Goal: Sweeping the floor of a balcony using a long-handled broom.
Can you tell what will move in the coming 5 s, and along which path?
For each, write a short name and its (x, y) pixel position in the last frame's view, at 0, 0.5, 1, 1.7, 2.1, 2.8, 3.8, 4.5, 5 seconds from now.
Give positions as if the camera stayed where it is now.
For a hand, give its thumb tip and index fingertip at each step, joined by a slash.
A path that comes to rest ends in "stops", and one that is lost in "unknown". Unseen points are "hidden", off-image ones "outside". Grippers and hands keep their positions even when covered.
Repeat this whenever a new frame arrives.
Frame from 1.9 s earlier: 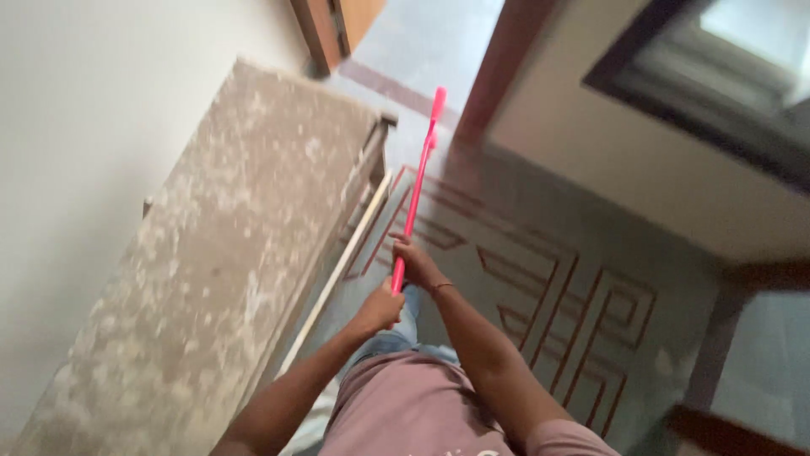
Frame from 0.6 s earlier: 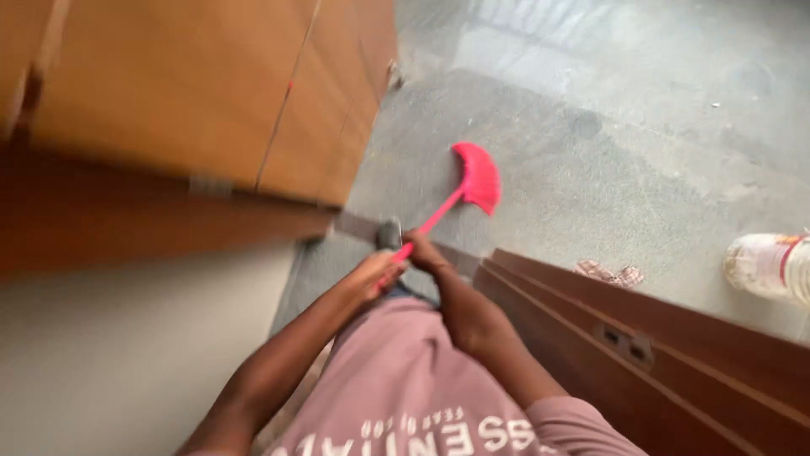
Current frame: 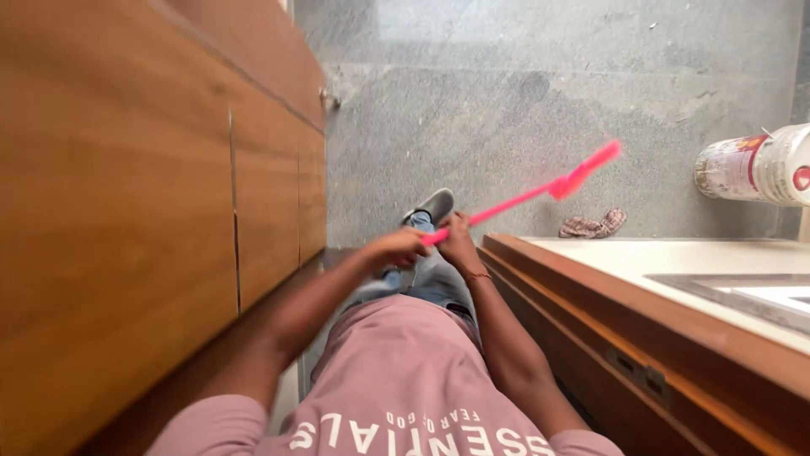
pink long-handled broom: (521, 199) (434, 81) (558, 67) (447, 42) (498, 22) (495, 47) (567, 129) (619, 21) (627, 120)
left hand: (425, 252)/(437, 239) (397, 179)/(403, 175) (446, 123)/(442, 133) (364, 102)/(358, 110) (392, 82)/(381, 88) (427, 114)/(424, 118) (499, 164)/(492, 156) (547, 94)/(542, 95) (554, 150)/(548, 148)
right hand: (432, 236)/(439, 222) (390, 165)/(395, 158) (455, 111)/(461, 112) (371, 93)/(374, 91) (395, 68)/(405, 57) (426, 103)/(430, 101) (505, 133)/(512, 134) (541, 82)/(547, 74) (558, 120)/(574, 125)

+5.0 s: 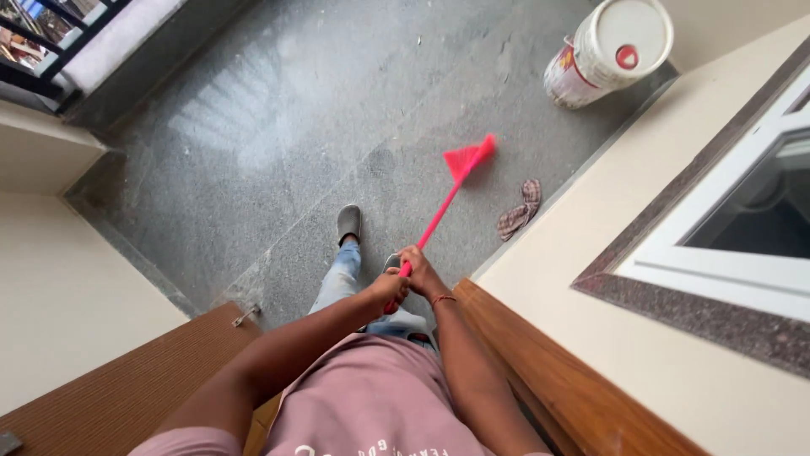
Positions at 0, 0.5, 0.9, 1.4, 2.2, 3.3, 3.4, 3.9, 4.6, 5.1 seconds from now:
pink long-handled broom: (439, 214) (333, 168) (482, 189) (396, 143) (467, 142) (509, 131) (497, 110) outside (417, 34) outside
left hand: (411, 278)/(405, 281) (334, 252)/(326, 257) (404, 262)/(389, 261) (372, 223)/(365, 228) (413, 191)/(405, 193) (450, 191)/(447, 196) (443, 168)/(437, 182) (376, 78)/(370, 91) (358, 77)/(360, 81) (308, 44)/(309, 54)
right hand: (388, 270)/(402, 262) (312, 250)/(318, 235) (401, 246)/(399, 240) (363, 206)/(363, 206) (413, 178)/(410, 176) (448, 166)/(451, 166) (437, 156)/(440, 155) (372, 65)/(376, 62) (363, 86)/(367, 88) (321, 60)/(322, 64)

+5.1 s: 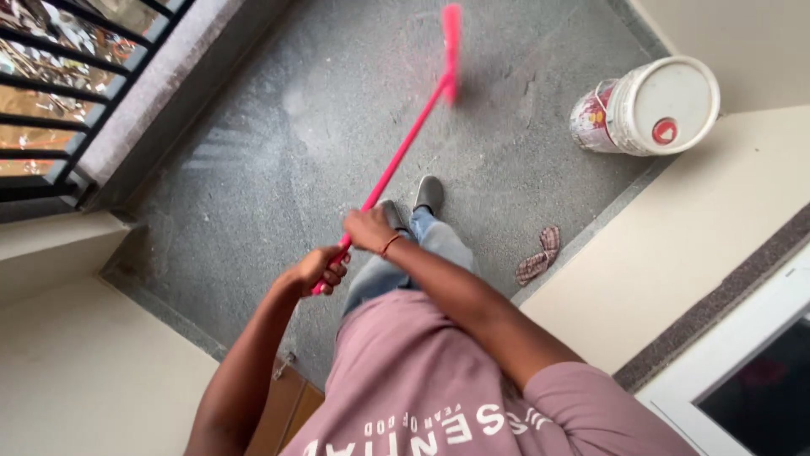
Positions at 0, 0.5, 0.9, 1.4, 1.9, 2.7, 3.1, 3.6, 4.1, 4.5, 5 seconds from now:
pink long-handled broom: (404, 149) (483, 171) (463, 126) (579, 111) (514, 34) (587, 54) (608, 4) (663, 29) outside outside outside
left hand: (344, 245)/(345, 258) (412, 227)/(408, 233) (419, 208)/(418, 219) (481, 171)/(477, 174) (487, 132)/(483, 138) (535, 107)/(528, 106) (551, 85)/(552, 83) (592, 89)/(593, 92) (628, 48)/(604, 21) (615, 41)/(618, 38) outside
right hand: (353, 235)/(354, 233) (412, 214)/(416, 207) (418, 184)/(418, 183) (499, 152)/(495, 149) (483, 111)/(482, 109) (528, 93)/(532, 92) (554, 66)/(554, 57) (601, 70)/(605, 63) (590, 36)/(598, 26) (607, 46)/(603, 31) outside

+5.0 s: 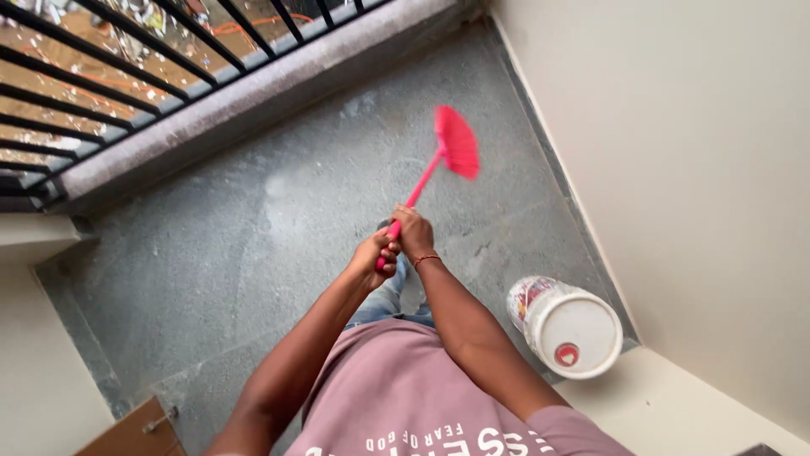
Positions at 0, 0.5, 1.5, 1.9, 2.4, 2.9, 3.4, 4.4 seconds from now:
pink long-handled broom: (423, 181) (424, 134) (405, 132) (503, 107) (404, 127) (401, 111) (414, 112) (480, 43)
left hand: (392, 235)/(395, 232) (406, 214)/(408, 218) (444, 202)/(442, 203) (503, 175)/(493, 158) (406, 193)/(420, 209) (438, 191)/(424, 193) (409, 164)/(415, 156) (500, 76)/(493, 81)
right hand: (396, 221)/(393, 222) (409, 196)/(402, 186) (415, 195)/(424, 183) (476, 183)/(476, 175) (408, 198)/(410, 189) (426, 178)/(421, 170) (404, 166)/(403, 160) (476, 99)/(472, 94)

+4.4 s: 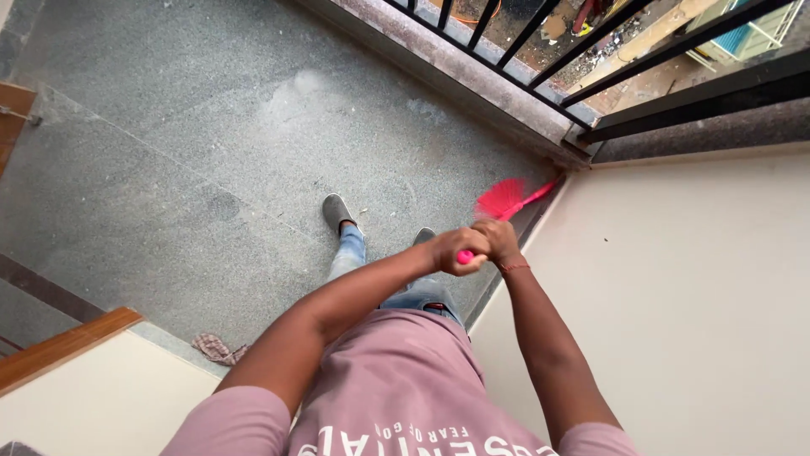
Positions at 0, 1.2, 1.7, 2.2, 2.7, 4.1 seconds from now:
pink long-handled broom: (505, 217) (455, 182) (311, 150) (368, 133) (349, 194) (380, 238)
left hand: (479, 259)/(472, 255) (476, 259)/(459, 256) (322, 205)/(316, 215) (331, 193)/(331, 202) (378, 234)/(375, 246) (421, 344)/(416, 351)
right hand: (466, 236)/(469, 229) (447, 220)/(453, 216) (325, 205)/(327, 196) (351, 194)/(352, 187) (370, 240)/(363, 232) (402, 281)/(398, 268)

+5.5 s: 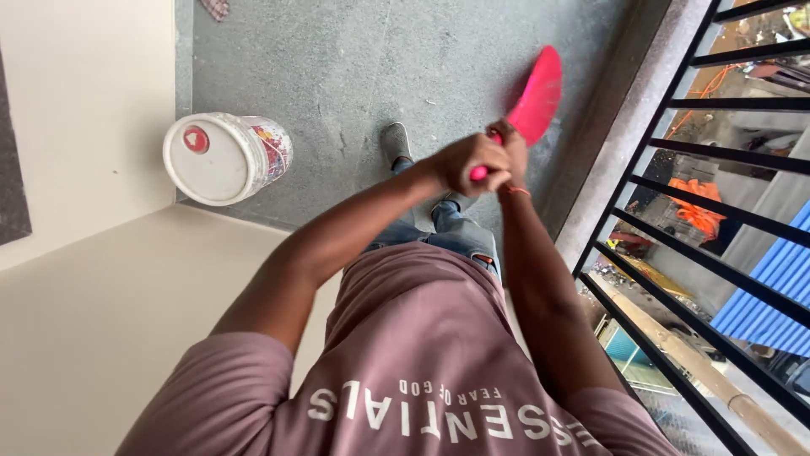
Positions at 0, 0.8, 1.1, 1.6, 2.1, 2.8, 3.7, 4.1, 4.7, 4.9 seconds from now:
pink long-handled broom: (511, 124) (533, 59) (587, 66) (419, 0) (698, 23) outside outside outside outside outside
left hand: (500, 179)/(485, 175) (486, 183)/(471, 162) (553, 164)/(539, 152) (587, 146)/(560, 132) (678, 158)/(658, 145) (565, 79)/(548, 73) (521, 3)/outside outside (558, 7)/outside outside
right hand: (491, 131)/(487, 131) (510, 92)/(514, 88) (536, 112)/(542, 102) (470, 85)/(462, 77) (622, 99)/(622, 95) (518, 3)/outside outside outside outside outside

